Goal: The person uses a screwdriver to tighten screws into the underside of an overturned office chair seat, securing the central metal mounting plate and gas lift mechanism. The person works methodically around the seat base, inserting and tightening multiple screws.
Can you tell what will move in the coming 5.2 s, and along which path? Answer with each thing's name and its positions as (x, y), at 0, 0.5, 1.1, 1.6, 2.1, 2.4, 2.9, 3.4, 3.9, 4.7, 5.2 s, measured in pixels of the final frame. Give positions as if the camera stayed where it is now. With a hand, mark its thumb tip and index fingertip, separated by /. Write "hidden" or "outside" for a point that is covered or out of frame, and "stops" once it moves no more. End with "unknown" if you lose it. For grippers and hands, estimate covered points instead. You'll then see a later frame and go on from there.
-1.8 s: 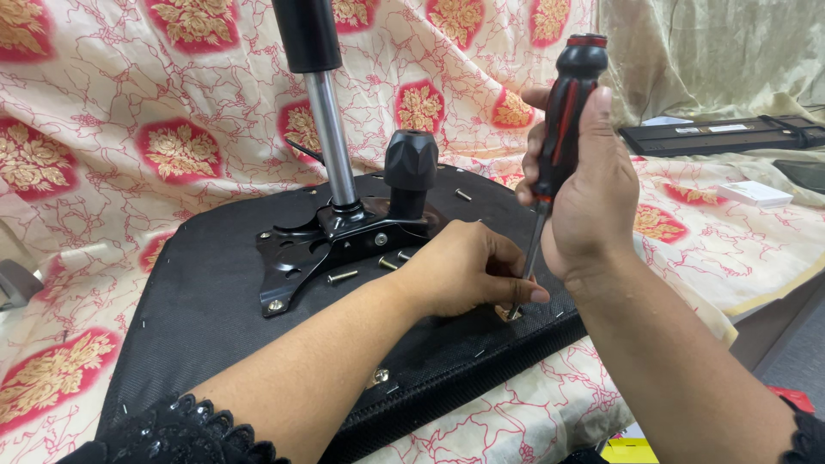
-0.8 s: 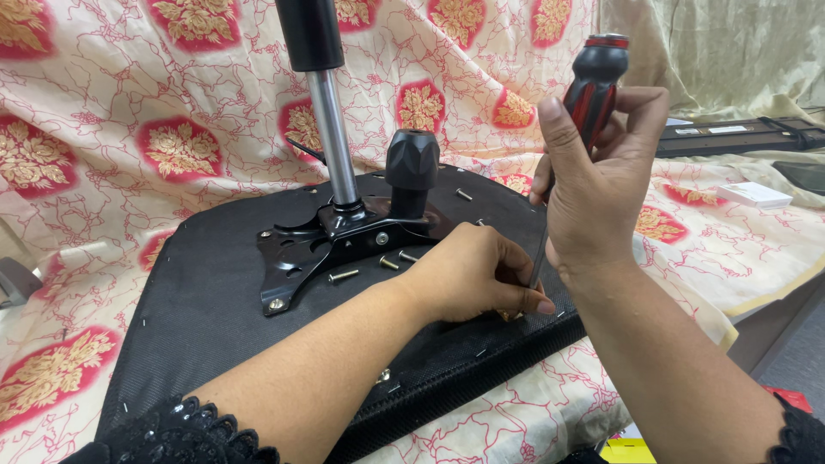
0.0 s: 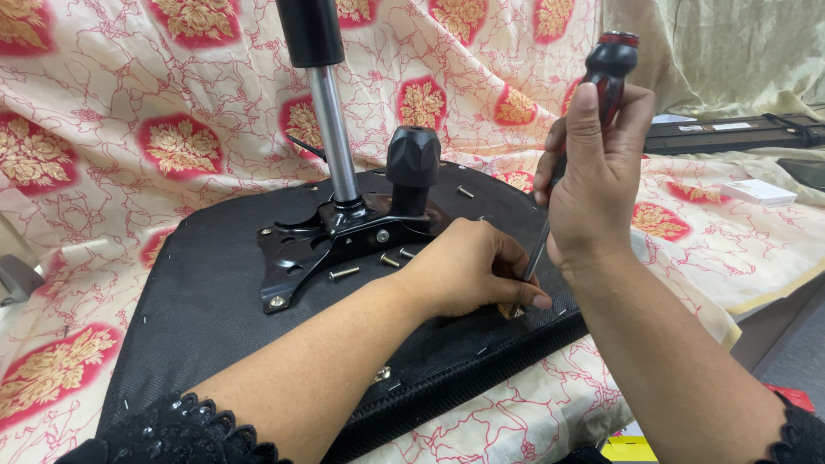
black and red screwdriver: (562, 168) (561, 169) (543, 168) (548, 167) (544, 169) (542, 167) (564, 168) (558, 168) (565, 172) (544, 163) (572, 171)
silver screw: (516, 309) (517, 310) (518, 311) (517, 310) (515, 308) (515, 304) (515, 304) (516, 304) (515, 307) (511, 303) (515, 292)
left hand: (544, 309)/(523, 298) (541, 310)/(523, 296) (546, 310)/(522, 298) (546, 309)/(517, 300) (540, 303)/(521, 296) (540, 287)/(525, 285) (545, 290)/(519, 282) (547, 294)/(503, 282) (549, 297)/(506, 286) (525, 288)/(495, 279) (534, 315)/(519, 296)
right hand: (591, 87)/(588, 104) (628, 97)/(590, 97) (598, 96)/(535, 88) (559, 106)/(559, 108) (562, 104)/(532, 96) (564, 106)/(525, 93) (551, 96)/(575, 84) (541, 113)/(571, 97) (583, 79)/(590, 58) (617, 66)/(549, 78) (657, 70)/(585, 89)

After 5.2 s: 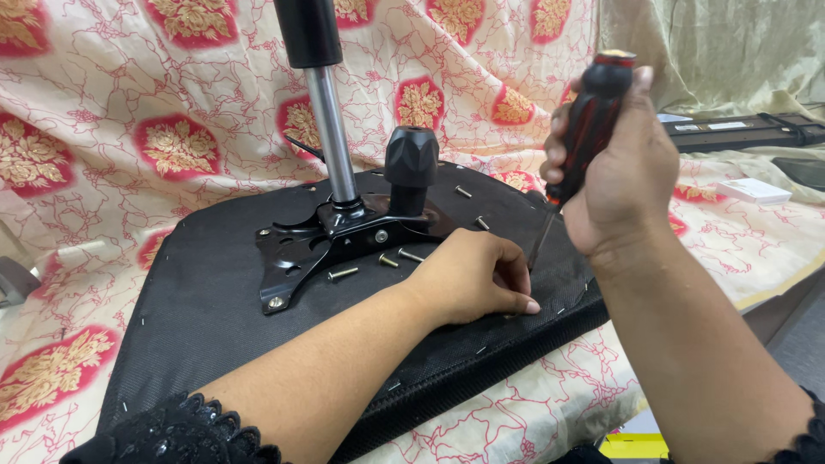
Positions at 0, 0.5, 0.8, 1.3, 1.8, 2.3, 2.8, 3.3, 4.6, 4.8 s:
black and red screwdriver: (571, 171) (593, 184) (567, 203) (564, 206) stops
silver screw: (515, 292) (518, 283) (508, 296) (521, 295) (519, 295) (519, 297) (512, 311) (511, 311) (510, 312) (517, 302)
left hand: (534, 315)/(518, 296) (508, 291)/(524, 261) (519, 288)/(536, 283) (529, 311)/(521, 289) (539, 319)/(543, 287) (538, 329)/(499, 297) (525, 304)/(502, 291) (527, 304)/(523, 283) (539, 314)/(497, 294) (537, 273)/(507, 273)
right hand: (655, 71)/(583, 89) (725, 106)/(629, 122) (603, 153)/(599, 160) (598, 159)/(597, 165) stops

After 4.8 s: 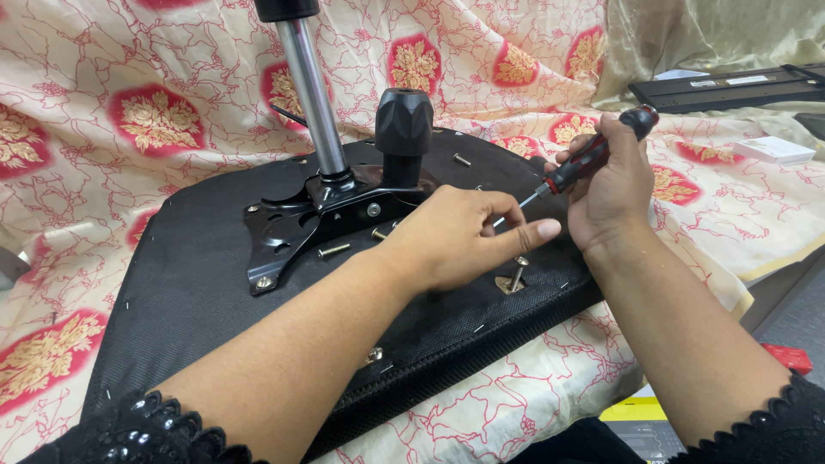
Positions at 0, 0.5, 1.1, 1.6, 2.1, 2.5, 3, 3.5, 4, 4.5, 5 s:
left hand: (540, 241)/(508, 242) (538, 286)/(497, 268) (525, 269)/(523, 266) (540, 254)/(532, 243) (530, 288)/(493, 268) (524, 282)/(538, 264) (548, 266)/(509, 259) (521, 272)/(516, 265) (534, 274)/(501, 262) (552, 253)/(530, 244) (527, 271)/(517, 259)

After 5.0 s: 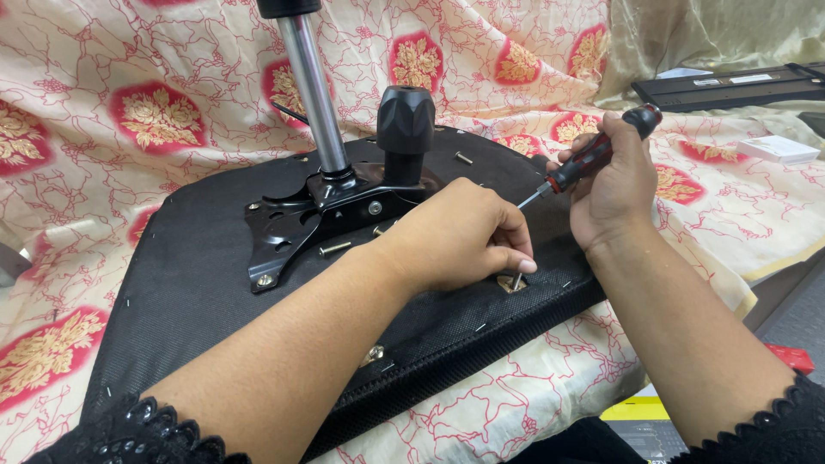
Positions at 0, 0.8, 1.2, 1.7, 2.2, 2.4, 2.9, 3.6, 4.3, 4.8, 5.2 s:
silver screw: (517, 278) (516, 280) (517, 281) (516, 282) (519, 273) (518, 276) (519, 275) (519, 275) (521, 261) (522, 252) (454, 197)
left hand: (529, 271)/(519, 258) (528, 276)/(518, 264) (554, 276)/(496, 262) (545, 277)/(494, 269) (525, 255)/(550, 246) (520, 270)/(532, 262) (543, 235)/(512, 243) (548, 233)/(519, 245) (537, 292)/(524, 284) (530, 263)/(515, 253) (461, 208)/(454, 202)

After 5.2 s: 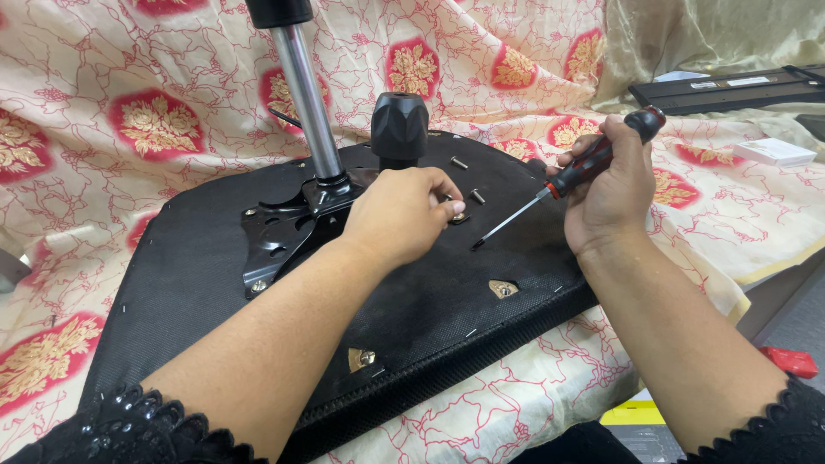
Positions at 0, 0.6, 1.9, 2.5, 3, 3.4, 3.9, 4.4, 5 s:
black and red screwdriver: (570, 178) (545, 184) (528, 193) stops
silver screw: (450, 201) (411, 194) (511, 284) (509, 283) (514, 277) (509, 281) (510, 283) (513, 278) (511, 289)
left hand: (456, 212)/(450, 206) (403, 212)/(410, 190) (504, 286)/(520, 283) (533, 277)/(527, 264) (522, 271)/(537, 252) (519, 274)/(533, 256) (511, 276)/(548, 261) (502, 276)/(558, 267) (527, 288)/(531, 273)
right hand: (612, 121)/(612, 128) (566, 137)/(562, 147) (546, 149)/(541, 160) stops

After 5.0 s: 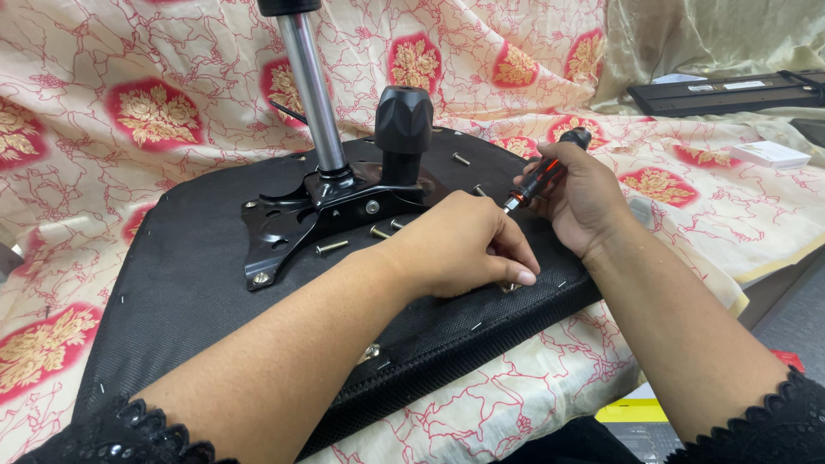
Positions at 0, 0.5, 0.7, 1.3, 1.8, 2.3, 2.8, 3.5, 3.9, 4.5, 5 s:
black and red screwdriver: (528, 187) (530, 188) (529, 189) (532, 187) (536, 180) (549, 174) (611, 104) (548, 118) (534, 111) (511, 111) (541, 117)
left hand: (528, 284)/(531, 269) (537, 294)/(545, 272) (532, 275)/(502, 260) (518, 276)/(567, 245) (527, 276)/(579, 237) (527, 280)/(543, 248) (515, 283)/(521, 265) (518, 278)/(524, 271) (528, 270)/(517, 267) (532, 250)/(530, 260) (534, 255)/(518, 260)
right hand: (547, 145)/(541, 156) (547, 146)/(543, 158) (546, 146)/(541, 157) (547, 147)/(542, 160) (547, 143)/(539, 155) (595, 107)/(578, 122) outside (617, 25)/outside (510, 17)/outside (537, 4)/outside (560, 19)/outside

